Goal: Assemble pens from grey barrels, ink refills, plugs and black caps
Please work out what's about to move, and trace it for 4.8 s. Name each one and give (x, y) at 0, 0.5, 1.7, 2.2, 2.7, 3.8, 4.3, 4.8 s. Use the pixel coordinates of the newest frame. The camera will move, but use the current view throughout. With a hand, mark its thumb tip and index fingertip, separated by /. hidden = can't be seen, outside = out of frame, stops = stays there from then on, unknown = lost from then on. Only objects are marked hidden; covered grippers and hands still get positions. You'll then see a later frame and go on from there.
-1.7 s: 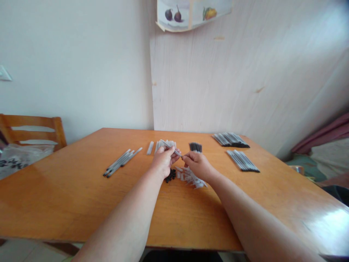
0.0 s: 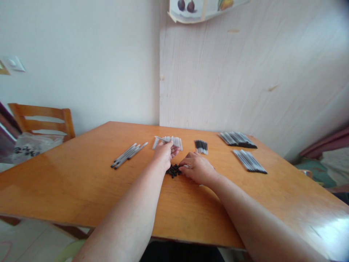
grey pen barrel: (167, 142) (176, 146) (158, 138) (156, 137) hidden (156, 141) stops
thin ink refill: hidden (184, 150) (207, 147) (207, 147) (207, 147) hidden hidden hidden
left hand: (174, 140)/(173, 142) (181, 143)/(180, 145) (164, 140)/(163, 142) (163, 143)/(163, 143) unknown
right hand: (181, 169)/(180, 167) (187, 154)/(188, 155) (212, 151)/(213, 154) (209, 152)/(208, 155) (212, 150)/(210, 153) (214, 149)/(210, 152) (216, 149)/(211, 150) (216, 149)/(212, 149)

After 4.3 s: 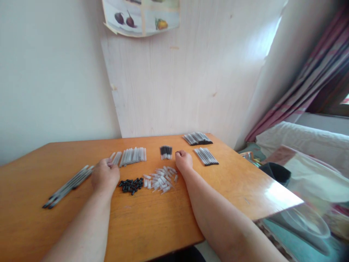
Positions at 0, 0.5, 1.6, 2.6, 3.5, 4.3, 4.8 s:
grey pen barrel: hidden hidden hidden hidden hidden (121, 165) (140, 173)
bunch of grey pens: (68, 186) (68, 186) hidden (94, 176) (94, 176) (74, 193) (74, 193)
left hand: (112, 165)/(112, 162) (103, 161)/(96, 157) unknown
right hand: (178, 154)/(175, 155) (179, 153)/(176, 154) (178, 154)/(176, 155) (178, 154)/(176, 155) (179, 154)/(177, 154) (180, 152)/(178, 151) (146, 165)/(153, 174)

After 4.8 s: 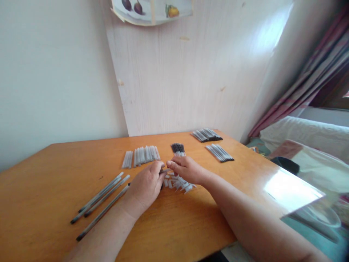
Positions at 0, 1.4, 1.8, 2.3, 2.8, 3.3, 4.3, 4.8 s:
grey pen barrel: (161, 172) (167, 174) (161, 171) (157, 170) (152, 175) (150, 166) stops
black pen tip: hidden hidden hidden hidden hidden (162, 177) (165, 170) (164, 171)
translucent pen cap: (170, 170) (176, 168) (190, 153) (188, 162) (188, 165) hidden hidden hidden
left hand: (165, 173)/(165, 169) (173, 175)/(172, 181) (166, 170)/(165, 178) (162, 171)/(163, 169) (158, 167)/(160, 166) (152, 161)/(150, 161) (157, 164)/(156, 164) (156, 163)/(154, 165)
right hand: (168, 163)/(174, 173) (175, 170)/(176, 172) (191, 150)/(190, 151) (189, 162)/(188, 163) (189, 163)/(188, 166) (174, 168)/(175, 172) (167, 173)/(167, 178) (165, 172)/(168, 177)

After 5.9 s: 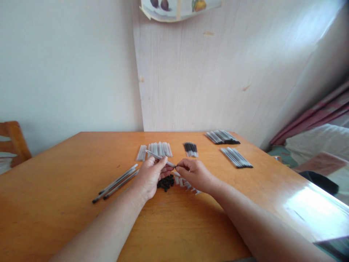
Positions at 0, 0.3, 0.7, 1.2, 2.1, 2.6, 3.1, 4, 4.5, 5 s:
grey pen barrel: (160, 159) (160, 158) (160, 159) (156, 158) (150, 156) (149, 155) (137, 150) (145, 150) (145, 150) (137, 144)
black pen tip: (176, 167) (175, 166) (175, 167) (176, 167) (171, 176) hidden hidden hidden hidden hidden
thin ink refill: hidden hidden hidden hidden hidden (170, 162) (194, 143) (196, 151) stops
left hand: (169, 158)/(166, 159) (168, 158)/(166, 159) (168, 157)/(166, 159) (164, 155)/(161, 159) (159, 153)/(158, 156) (158, 152)/(157, 156) (146, 148)/(145, 152) (156, 153)/(152, 152) (157, 155)/(152, 155) (144, 154)/(142, 151)
right hand: (178, 169)/(179, 173) (178, 168)/(178, 173) (177, 168)/(177, 172) (178, 170)/(178, 170) (173, 171)/(174, 169) (179, 165)/(179, 168) (203, 151)/(203, 155) (200, 156)/(200, 159) (200, 155)/(199, 158) (202, 153)/(201, 156)

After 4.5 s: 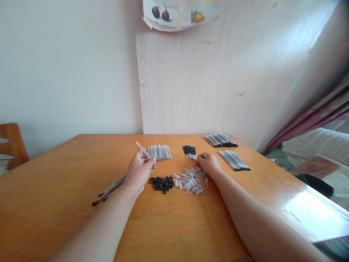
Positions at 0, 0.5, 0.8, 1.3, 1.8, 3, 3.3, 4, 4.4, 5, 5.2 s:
grey pen barrel: (146, 153) (138, 147) (139, 148) (144, 151) hidden (139, 155) stops
grey pen barrel: hidden hidden hidden hidden hidden (131, 189) (134, 179) (175, 165) (177, 163) (161, 168) (162, 166)
translucent pen cap: hidden hidden hidden hidden hidden (138, 183) (144, 167) (183, 160) (187, 157) (199, 164) (197, 171)
left hand: (157, 158)/(151, 157) (144, 157)/(142, 154) (139, 159)/(137, 154) (143, 160)/(142, 161) (143, 159)/(143, 159) (135, 186)/(131, 194) (141, 174)/(138, 175) (184, 163)/(182, 164) (187, 162)/(183, 169) (166, 159)/(168, 157) (164, 157)/(165, 155)
right hand: (199, 158)/(198, 161) (201, 156)/(200, 159) (201, 156)/(199, 160) (201, 155)/(199, 159) (201, 155)/(199, 159) (201, 155)/(200, 159) (202, 156)/(200, 159) (186, 154)/(183, 161) (191, 150)/(191, 159) (199, 164)/(199, 164) (198, 172)/(199, 172)

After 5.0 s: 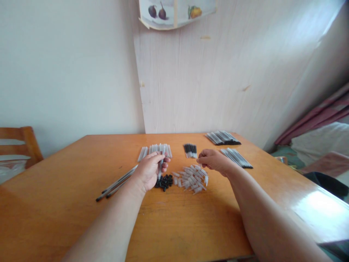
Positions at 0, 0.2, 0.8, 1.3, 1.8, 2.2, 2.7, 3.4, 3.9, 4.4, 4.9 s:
grey pen barrel: (160, 167) (162, 165) (166, 158) (166, 156) (165, 156) (165, 156) (163, 156) (162, 157) (158, 156) stops
black pen tip: (159, 182) (162, 179) (176, 172) (178, 166) (177, 165) (177, 165) (177, 164) (177, 164) (177, 164) (173, 176) (173, 177)
left hand: (165, 157)/(167, 155) (163, 156)/(164, 154) (165, 154)/(165, 152) (168, 155)/(167, 154) (168, 155)/(165, 155) (168, 155)/(165, 156) (168, 154)/(165, 156) (167, 154)/(163, 156) (161, 152)/(159, 154) (157, 151)/(154, 152) (157, 152)/(155, 152)
right hand: (198, 162)/(199, 162) (198, 170)/(199, 170) (176, 172)/(180, 180) (178, 167)/(180, 172) (178, 165)/(179, 170) (178, 167)/(180, 168) (178, 166)/(180, 169) (177, 168)/(180, 167) (178, 167)/(180, 168) (176, 177)/(174, 177) (175, 175)/(174, 176)

